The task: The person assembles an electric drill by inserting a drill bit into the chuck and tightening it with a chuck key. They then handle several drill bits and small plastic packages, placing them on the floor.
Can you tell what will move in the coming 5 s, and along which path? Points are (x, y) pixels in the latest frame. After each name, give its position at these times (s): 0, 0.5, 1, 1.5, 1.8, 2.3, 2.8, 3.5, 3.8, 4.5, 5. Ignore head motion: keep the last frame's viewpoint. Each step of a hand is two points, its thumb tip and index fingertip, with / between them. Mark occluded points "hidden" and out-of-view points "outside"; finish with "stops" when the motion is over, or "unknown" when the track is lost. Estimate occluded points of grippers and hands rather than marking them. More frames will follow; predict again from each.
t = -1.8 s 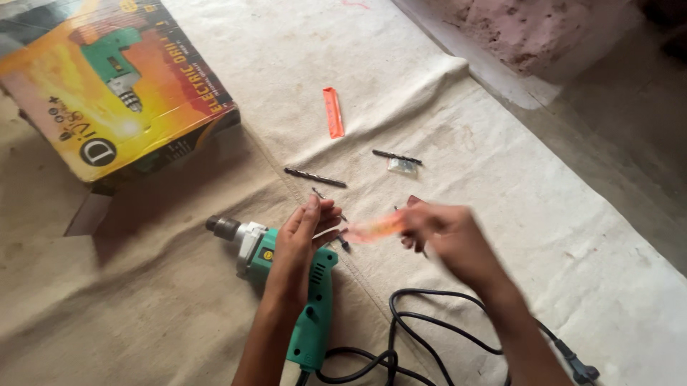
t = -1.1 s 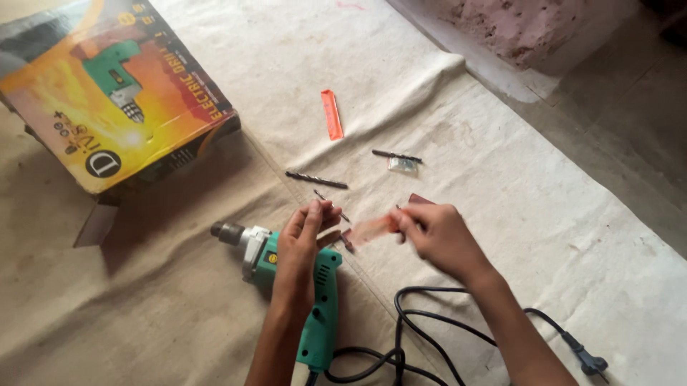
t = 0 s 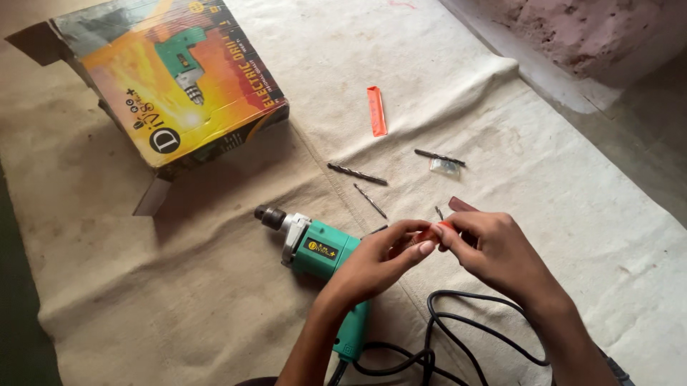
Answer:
green electric drill: (328, 253) (328, 253) (328, 253) (328, 260) (341, 260) (346, 271) (356, 268) (397, 267) (390, 264) (396, 269) (401, 270)
orange drill bit sleeve with yellow print: (436, 231) (405, 230) (438, 148) stops
left hand: (425, 245)/(428, 230) (403, 230)/(395, 222) (330, 202)/(292, 191) (284, 205)/(252, 211) (267, 193)/(274, 182) (349, 215)/(342, 182) (370, 222)/(369, 188) (407, 224)/(395, 185) (391, 213)/(363, 168) (403, 223)/(372, 171) (404, 218)/(400, 185)
right hand: (440, 229)/(439, 230) (428, 230)/(429, 218) (440, 218)/(448, 204) (340, 323)/(375, 245) (332, 324)/(379, 241) (389, 261)/(372, 237) (388, 268)/(386, 249) (380, 262)/(384, 249) (376, 270)/(384, 247) stops

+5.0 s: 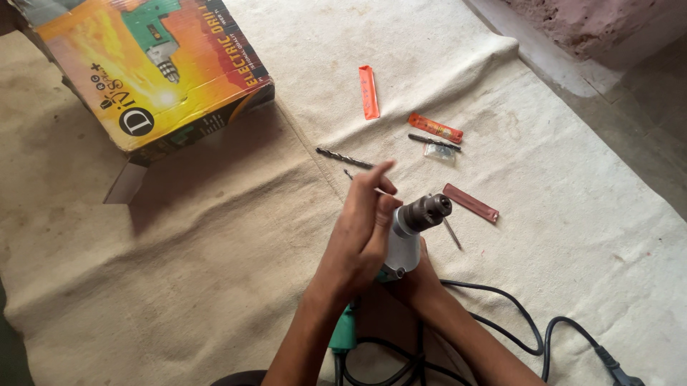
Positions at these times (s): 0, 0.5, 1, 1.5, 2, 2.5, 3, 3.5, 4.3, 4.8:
green electric drill: (393, 257) (367, 246) (360, 245) (370, 250) (340, 256) (327, 241) (337, 247) (319, 265) (311, 249) (301, 238)
small clear plastic bag: (440, 153) (440, 153) (440, 153) (440, 153) (440, 153) (440, 153) (445, 153) (539, 244) (628, 219) (571, 203)
left hand: (398, 202)/(395, 166) (439, 254)/(423, 197) (424, 241)/(415, 188) (427, 227)/(399, 192) (350, 209)/(327, 181) (282, 188)/(291, 174) (349, 200)/(325, 183) (252, 192)/(272, 172) (255, 176)/(262, 172) (291, 192)/(278, 182)
right hand: (368, 256)/(377, 235) (368, 266)/(373, 233) (369, 273)/(375, 241) (365, 261)/(372, 244) (362, 261)/(363, 220) (380, 218)/(385, 199) (437, 156)/(440, 148) (531, 199)/(493, 209) (585, 183)/(563, 184) (547, 186)/(533, 180)

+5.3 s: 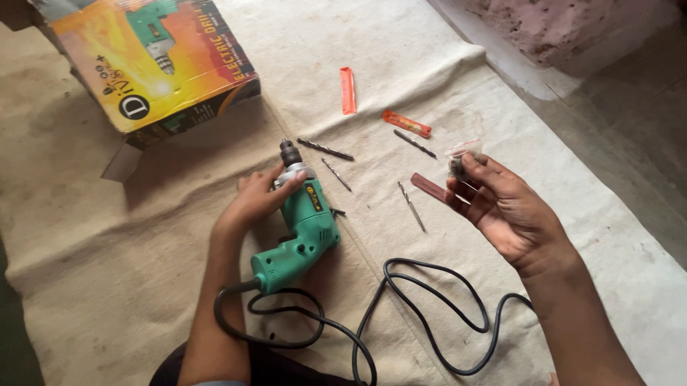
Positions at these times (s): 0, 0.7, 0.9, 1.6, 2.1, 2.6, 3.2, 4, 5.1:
green electric drill: (306, 214) (299, 218) (295, 210) (290, 206) stops
small clear plastic bag: (463, 159) (433, 179) (438, 181) (409, 184) (396, 187) (392, 183) (390, 177) (391, 167) (378, 183)
left hand: (302, 181)/(288, 172) (295, 213)/(276, 192) (292, 201)/(273, 165) (405, 197)/(399, 179) (380, 193)/(384, 187) (384, 204)/(388, 189) (386, 198)/(385, 190) (399, 194)/(390, 181) (390, 197)/(387, 161)
right hand: (470, 161)/(462, 160) (438, 175)/(428, 172) (441, 176)/(431, 173) (413, 187)/(406, 178) (405, 187)/(403, 174) (402, 191)/(414, 171) (402, 189)/(412, 172) (418, 189)/(408, 182) (395, 212)/(397, 198)

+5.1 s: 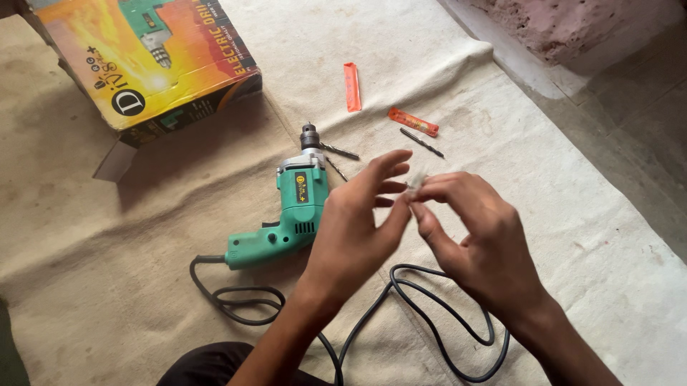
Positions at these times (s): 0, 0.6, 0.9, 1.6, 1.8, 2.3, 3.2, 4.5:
small clear plastic bag: (414, 186) (414, 183) (421, 184) (430, 181) (429, 184) (430, 179) (405, 190) (416, 186)
left hand: (410, 195)/(406, 157) (394, 183)/(416, 172) (400, 191)/(417, 174) (403, 194)/(421, 171) (407, 196)/(424, 172) (402, 195)/(421, 178) (399, 196)/(407, 187) (393, 195)/(409, 188)
right hand: (415, 212)/(416, 197) (447, 188)/(440, 166) (462, 184)/(454, 170) (468, 173)/(456, 155) (449, 182)/(451, 154) (451, 183)/(446, 166) (416, 202)/(415, 185) (427, 198)/(422, 177)

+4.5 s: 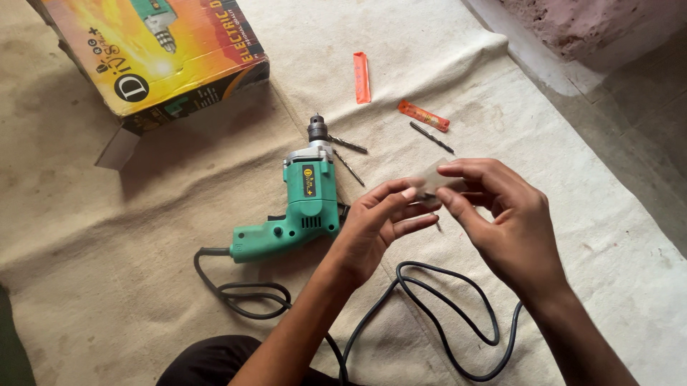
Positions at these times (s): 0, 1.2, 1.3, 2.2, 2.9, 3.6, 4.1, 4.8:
left hand: (407, 192)/(422, 184) (398, 190)/(417, 181) (398, 191)/(416, 182) (414, 200)/(415, 187) (415, 198)/(412, 187) (424, 210)/(415, 187) (421, 205)/(417, 183) (406, 193)/(407, 180)

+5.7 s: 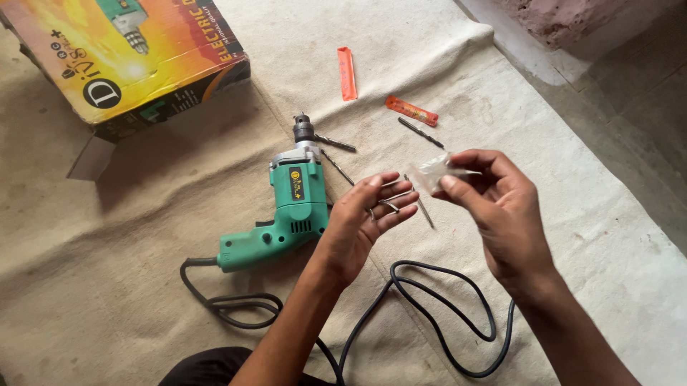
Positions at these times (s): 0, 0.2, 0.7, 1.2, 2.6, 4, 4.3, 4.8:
small carbon brush with spring: (392, 206) (391, 199) (395, 193) (452, 172) (439, 185) (455, 219) (463, 229) (455, 224)
left hand: (375, 179)/(395, 175) (348, 171)/(385, 159) (319, 164)/(378, 144) (340, 146)/(386, 151) (430, 201)/(431, 182) (433, 224)/(437, 202) (445, 237)/(448, 213) (447, 229)/(444, 212)
right hand: (449, 183)/(450, 162) (457, 177)/(454, 161) (412, 201)/(417, 184) (460, 186)/(450, 177) (451, 196)/(442, 189) (472, 238)/(461, 215) (469, 251)/(470, 224) (468, 241)/(469, 226)

